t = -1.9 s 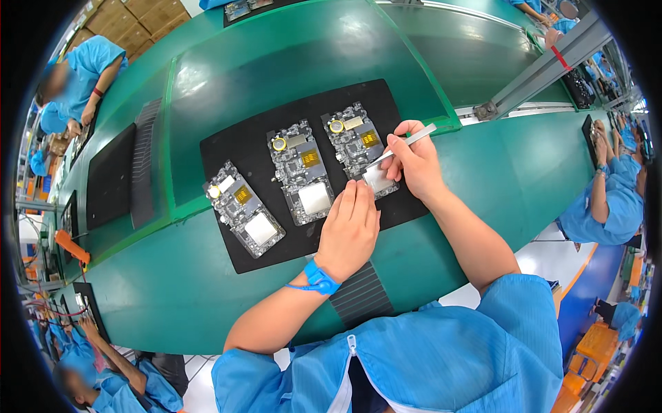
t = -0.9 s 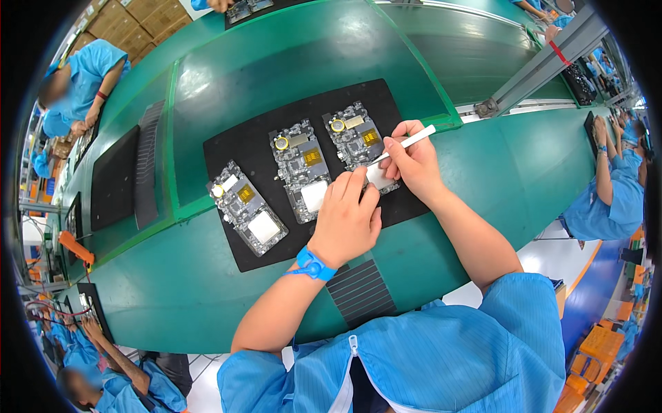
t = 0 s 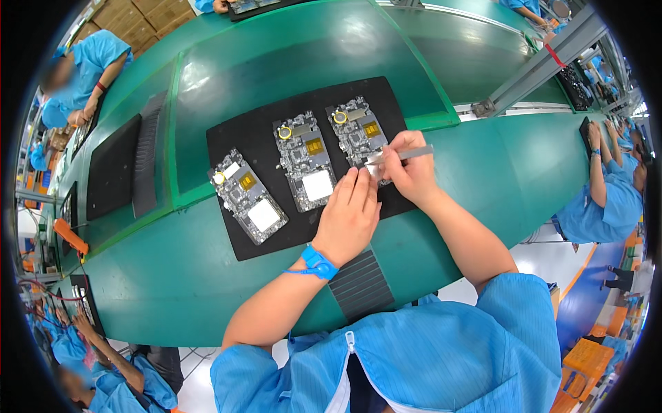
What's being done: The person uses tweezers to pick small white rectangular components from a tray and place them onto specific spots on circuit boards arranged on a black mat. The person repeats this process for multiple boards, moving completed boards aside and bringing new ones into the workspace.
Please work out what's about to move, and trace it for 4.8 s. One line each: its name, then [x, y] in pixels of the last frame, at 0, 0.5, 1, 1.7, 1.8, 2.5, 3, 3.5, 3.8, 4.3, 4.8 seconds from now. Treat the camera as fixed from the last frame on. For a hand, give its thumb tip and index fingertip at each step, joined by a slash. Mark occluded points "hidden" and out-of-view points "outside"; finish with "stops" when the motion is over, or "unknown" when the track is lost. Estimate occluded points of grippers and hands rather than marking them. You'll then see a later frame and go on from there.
metal tweezers: [401, 156] [387, 242] [385, 239] [374, 172] [355, 152] [350, 152] [349, 153] [363, 171] [392, 231] [381, 233] [381, 233]
small black sticker: hidden hidden [346, 256] [326, 193] [310, 178] stops
left hand: [374, 208]/[374, 181] [346, 294]/[343, 277] [347, 294]/[344, 279] [334, 242]/[325, 217] [326, 225]/[313, 196] [330, 225]/[316, 194] [329, 225]/[317, 195] [324, 222]/[314, 194] [330, 255]/[327, 234] [341, 300]/[340, 279] [344, 296]/[339, 277]
right hand: [386, 148]/[394, 142] [370, 240]/[378, 236] [369, 237]/[378, 233] [364, 161]/[369, 159] [343, 143]/[350, 141] [337, 144]/[344, 143] [335, 146]/[343, 145] [339, 167]/[350, 157] [376, 227]/[384, 221] [365, 233]/[373, 227] [364, 232]/[373, 225]

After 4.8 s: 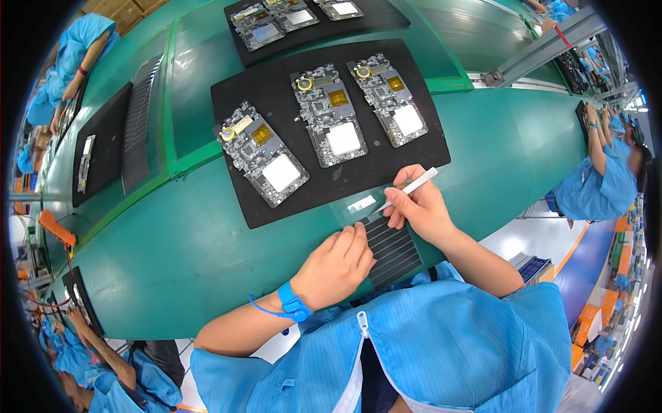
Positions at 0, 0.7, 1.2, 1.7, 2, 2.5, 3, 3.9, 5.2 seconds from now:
metal tweezers: [405, 191] [376, 152] [298, 125] [294, 123] [295, 124] [302, 146] [305, 154] [448, 121] [431, 197]
black foam tray with three circuit boards: [330, 126] [330, 126] [330, 126] [330, 126] [330, 126] [330, 126] [330, 126] [343, 128] [536, 151]
black foam tray with three circuit boards: [312, 17] [312, 17] [312, 17] [312, 17] [312, 17] [312, 17] [312, 17] [312, 17] [331, 111]
small black sticker: [364, 221] [331, 188] [262, 171] [262, 171] [264, 168] hidden hidden hidden hidden
left hand: [367, 263]/[362, 241] [349, 243]/[340, 219] [312, 211]/[291, 188] [312, 212]/[292, 188] [310, 211]/[292, 189] [313, 213]/[289, 186] [310, 212]/[288, 184] [235, 186]/[233, 168] [290, 217]/[291, 196]
right hand: [389, 190]/[396, 184] [367, 140]/[370, 139] [280, 123]/[287, 118] [277, 122]/[284, 118] [277, 125]/[284, 119] [283, 151]/[291, 138] [281, 161]/[287, 149] [436, 124]/[433, 117] [443, 170]/[421, 199]

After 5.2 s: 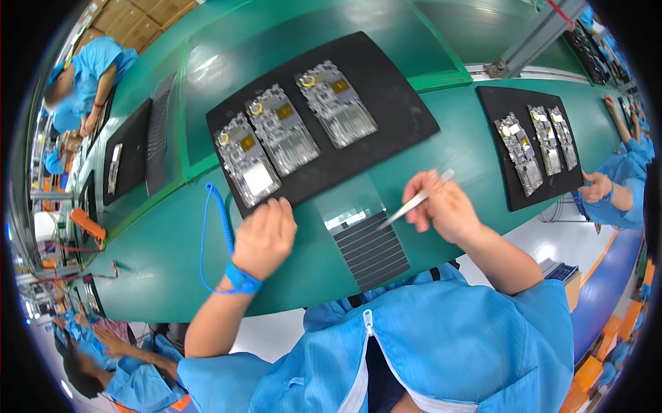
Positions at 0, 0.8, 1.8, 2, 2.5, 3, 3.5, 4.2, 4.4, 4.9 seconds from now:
metal tweezers: [417, 199] [387, 203] [377, 114] [376, 115] [377, 116] [389, 115] [429, 194] stops
black foam tray with three circuit boards: [316, 120] [313, 147] stops
small black sticker: hidden [347, 228] [338, 146] [339, 148] [340, 149] hidden hidden hidden hidden hidden
left hand: [284, 218]/[283, 200] [348, 261]/[346, 240] [360, 191]/[350, 161] [361, 192]/[351, 161] [361, 191]/[351, 161] [360, 192]/[353, 163] [379, 262]/[383, 235] [378, 259]/[383, 245] stops
right hand: [428, 171]/[408, 202] [370, 208]/[376, 205] [365, 110]/[367, 106] [364, 113]/[367, 107] [364, 112]/[368, 107] [374, 110]/[381, 105] [422, 190]/[426, 187] stops

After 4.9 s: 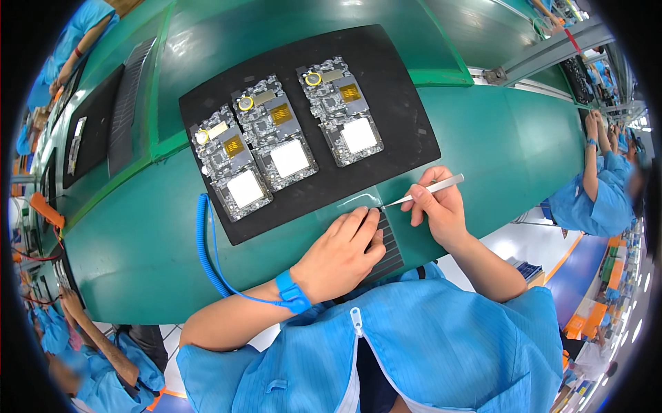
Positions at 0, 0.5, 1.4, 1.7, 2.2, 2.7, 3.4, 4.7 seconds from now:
metal tweezers: [424, 192] [360, 127] [328, 122] [328, 122] [328, 121] [322, 161] [442, 196] [420, 188]
small black sticker: [380, 209] [301, 152] [278, 152] [279, 152] [280, 151] hidden hidden hidden
left hand: [371, 254]/[375, 237] [325, 210]/[306, 168] [327, 209]/[300, 171] unknown
right hand: [417, 187]/[421, 183] [354, 118]/[359, 114] [317, 114]/[325, 110] unknown

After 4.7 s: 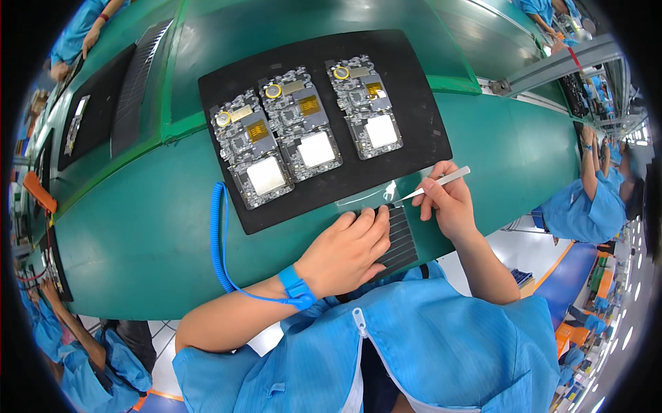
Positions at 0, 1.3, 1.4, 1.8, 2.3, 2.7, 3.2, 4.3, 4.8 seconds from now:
metal tweezers: [432, 186] [300, 137] [301, 137] [300, 138] [299, 150] [295, 160] [292, 181] hidden [480, 190]
black foam tray with three circuit boards: [325, 124] [325, 124] [325, 124] [325, 124] [325, 124] [325, 124] [325, 124] [501, 155] [522, 158]
small black sticker: [391, 205] [255, 168] [255, 169] [254, 166] hidden hidden hidden hidden hidden
left hand: [378, 267]/[386, 229] [284, 213]/[266, 185] [284, 213]/[266, 185] [283, 213]/[266, 184] [257, 206]/[251, 197] [255, 201]/[252, 194] [256, 202]/[252, 197] [468, 151]/[452, 131] [360, 269]/[369, 236]
right hand: [428, 178]/[431, 176] [287, 131]/[296, 128] [287, 130]/[296, 127] [285, 133]/[295, 131] [280, 152]/[292, 145] [273, 167]/[282, 155] [269, 183]/[278, 170] [538, 172]/[544, 171] [501, 169]/[481, 185]

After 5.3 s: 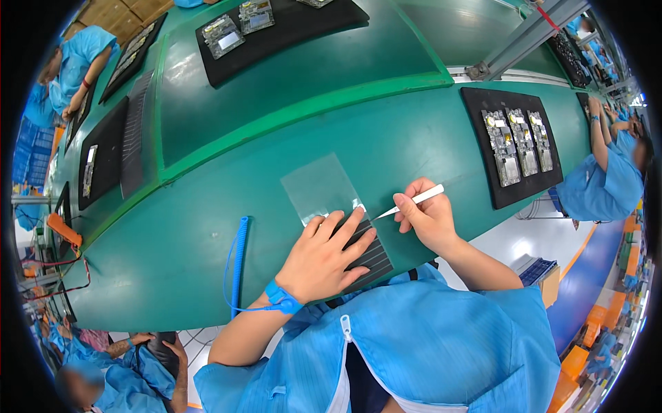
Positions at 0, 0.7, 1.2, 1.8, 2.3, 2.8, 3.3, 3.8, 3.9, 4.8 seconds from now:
metal tweezers: [410, 202] [409, 203] [406, 203] [421, 186] [435, 171] [413, 120] [382, 115] [379, 116] [380, 117] [385, 117]
black foam tray with three circuit boards: [275, 27] [275, 27] [275, 27] [275, 27] [286, 51] [304, 158] stops
small black sticker: [368, 220] [368, 220] [368, 221] [383, 204] [400, 183] [367, 143] [340, 139] [339, 141] [339, 141] [343, 136]
right hand: [397, 197]/[404, 200] [397, 199]/[403, 201] [394, 198]/[401, 201] [425, 172]/[425, 173] [441, 157]/[438, 158] [413, 103]/[410, 104] [377, 103]/[377, 103] stops

